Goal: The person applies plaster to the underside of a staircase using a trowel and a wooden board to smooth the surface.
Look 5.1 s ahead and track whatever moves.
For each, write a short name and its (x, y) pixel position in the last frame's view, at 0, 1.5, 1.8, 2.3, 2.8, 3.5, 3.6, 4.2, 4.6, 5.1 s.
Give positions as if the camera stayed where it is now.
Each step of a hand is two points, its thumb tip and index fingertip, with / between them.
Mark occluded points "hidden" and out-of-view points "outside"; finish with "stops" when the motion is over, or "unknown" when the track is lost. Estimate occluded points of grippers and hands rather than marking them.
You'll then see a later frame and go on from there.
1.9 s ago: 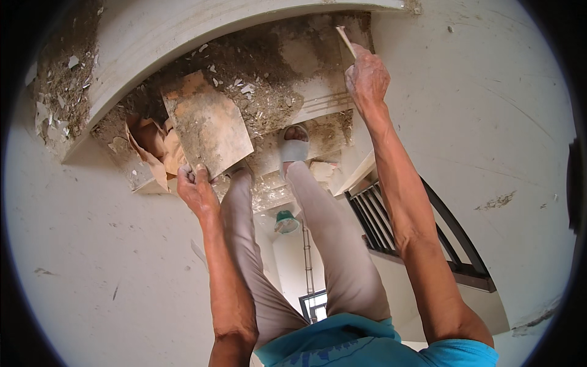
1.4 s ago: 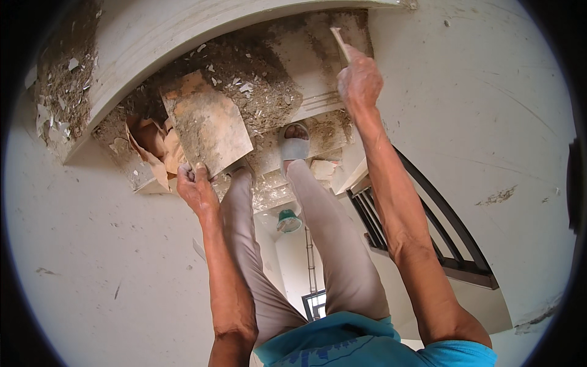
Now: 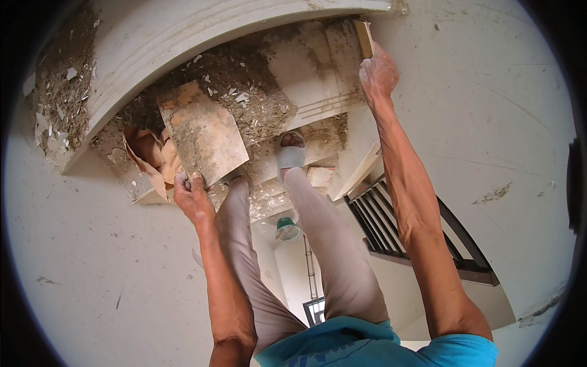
yellow plastic trowel: (364, 40) (364, 61) (365, 46) (378, 92) (362, 97) (365, 64) (354, 50) (295, 81) (362, 47) (341, 41)
right hand: (366, 56)/(367, 50) (368, 81)/(368, 68) (370, 66)/(373, 63) (375, 112)/(379, 104) (357, 116)/(360, 106) (358, 79)/(361, 73) (353, 73)/(352, 61) (308, 101)/(307, 90) (363, 67)/(363, 58) (354, 60)/(353, 57)

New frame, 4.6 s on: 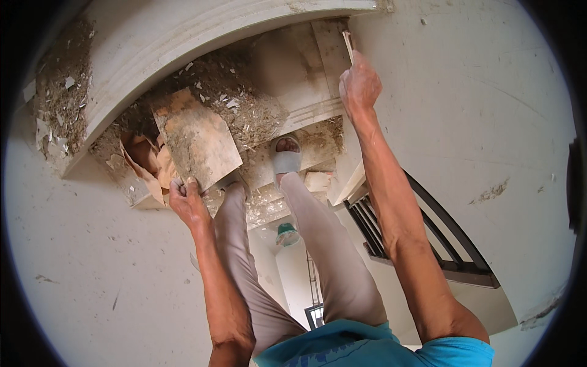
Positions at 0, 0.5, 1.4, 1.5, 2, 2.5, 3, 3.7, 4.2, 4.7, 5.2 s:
yellow plastic trowel: (349, 49) (328, 43) (334, 53) (341, 62) (349, 33) (334, 36) (263, 63) (305, 59) (324, 73) (280, 67) (314, 52)
right hand: (351, 68)/(351, 59) (341, 61)/(341, 58) (342, 48)/(345, 48) (347, 58)/(349, 56) (347, 48)/(345, 49) (338, 57)/(333, 44) (283, 73)/(277, 70) (317, 79)/(311, 69) (332, 99)/(325, 78) (293, 82)/(284, 67) (324, 73)/(323, 64)

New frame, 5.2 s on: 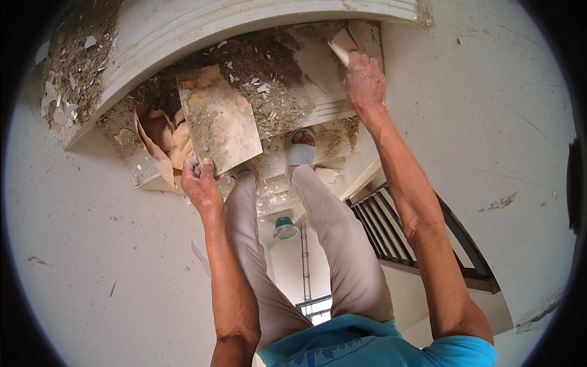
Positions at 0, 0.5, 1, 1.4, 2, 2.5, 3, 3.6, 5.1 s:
plaster-stained square board: (218, 120) (218, 120) (218, 122) (218, 121) (218, 122) (219, 122) (209, 114) (206, 123) (205, 122)
yellow plastic trowel: (346, 50) (315, 55) (331, 54) (365, 39) (367, 43) (374, 65) (349, 82) (357, 79) (315, 45)
left hand: (208, 160)/(208, 157) (208, 160)/(208, 158) (208, 161)/(208, 159) (208, 160)/(207, 158) (207, 161)/(207, 158) (211, 158)/(208, 156) (204, 171)/(193, 169) (207, 165)/(196, 163) (204, 162)/(198, 162)
right hand: (353, 71)/(353, 62) (327, 73)/(320, 58) (350, 67)/(351, 59) (368, 57)/(371, 53) (360, 65)/(370, 52) (379, 88)/(378, 67) (363, 109)/(358, 88) (371, 100)/(369, 80) (329, 67)/(326, 51)

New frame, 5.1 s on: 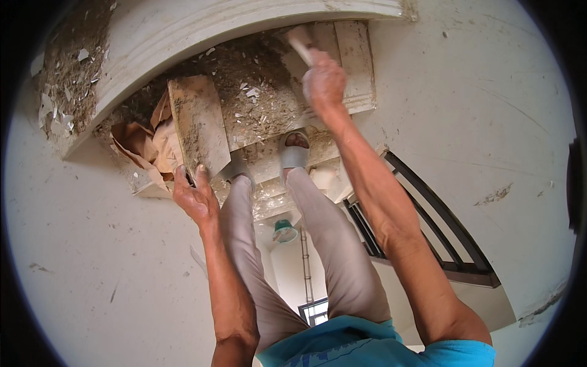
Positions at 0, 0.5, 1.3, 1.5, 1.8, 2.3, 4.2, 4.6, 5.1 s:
plaster-stained square board: (198, 128) (197, 127) (143, 157) (144, 152) (138, 159) (161, 192) (250, 184) (257, 184) (262, 195)
yellow plastic trowel: (304, 47) (264, 58) (313, 81) (324, 87) (233, 104) (327, 65) (247, 73) (231, 92) (199, 99)
left hand: (198, 167)/(192, 167) (193, 169)/(189, 172) (161, 204)/(166, 206) (161, 206)/(166, 209) (158, 217)/(163, 218) (181, 239)/(184, 241) (250, 213)/(244, 214) (255, 212)/(248, 212) (260, 213)/(252, 213)
right hand: (319, 68)/(315, 53) (278, 79)/(273, 66) (320, 110)/(318, 83) (321, 112)/(327, 92) (235, 132)/(240, 110) (333, 89)/(331, 67) (265, 91)/(253, 72) (257, 97)/(246, 86) (226, 112)/(219, 102)

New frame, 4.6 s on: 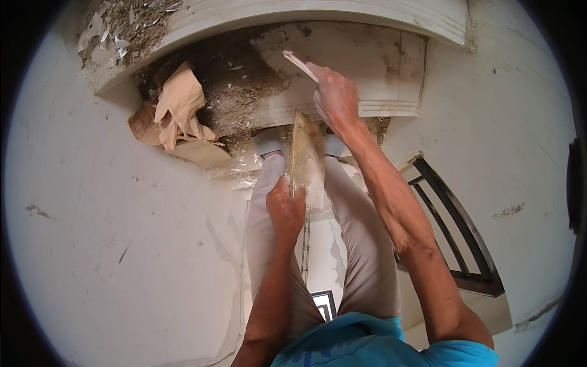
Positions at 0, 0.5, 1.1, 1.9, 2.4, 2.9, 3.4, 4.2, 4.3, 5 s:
plaster-stained square board: (308, 161) (311, 173) (318, 166) (316, 171) (319, 166) (318, 164) (316, 165) (321, 170) stops
yellow plastic trowel: (303, 67) (273, 64) (329, 62) (266, 64) (363, 53) (291, 62) (298, 42) (417, 61) (378, 52) (393, 52)
left hand: (301, 188)/(293, 187) (305, 190)/(296, 189) (308, 192)/(301, 193) (310, 193)/(301, 191) (312, 192)/(302, 192) (313, 192)/(303, 192) (309, 193)/(301, 191) stops
right hand: (328, 78)/(319, 65) (298, 84)/(292, 73) (342, 69)/(344, 68) (288, 74)/(284, 60) (382, 69)/(370, 50) (298, 68)/(294, 60) (307, 59)/(301, 47) (410, 76)/(412, 65) (376, 70)/(376, 58) (390, 64)/(390, 59)

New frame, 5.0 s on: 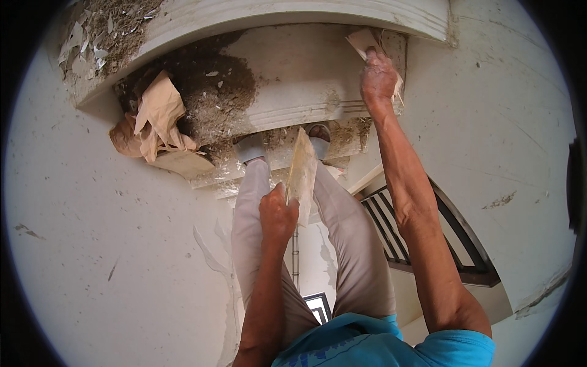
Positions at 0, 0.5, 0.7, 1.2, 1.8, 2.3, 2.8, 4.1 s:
plaster-stained square board: (302, 174) (299, 181) (301, 177) (302, 180) (302, 186) (302, 184) stops
yellow plastic trowel: (370, 50) (267, 67) (381, 62) (322, 71) (293, 92) (340, 111) (353, 103) (372, 119)
right hand: (368, 63)/(368, 58) (294, 77)/(281, 59) (382, 83)/(382, 63) (340, 100)/(334, 78) (314, 118)/(309, 104) (351, 118)/(350, 108) (367, 108)/(366, 98) (381, 124)/(380, 108)

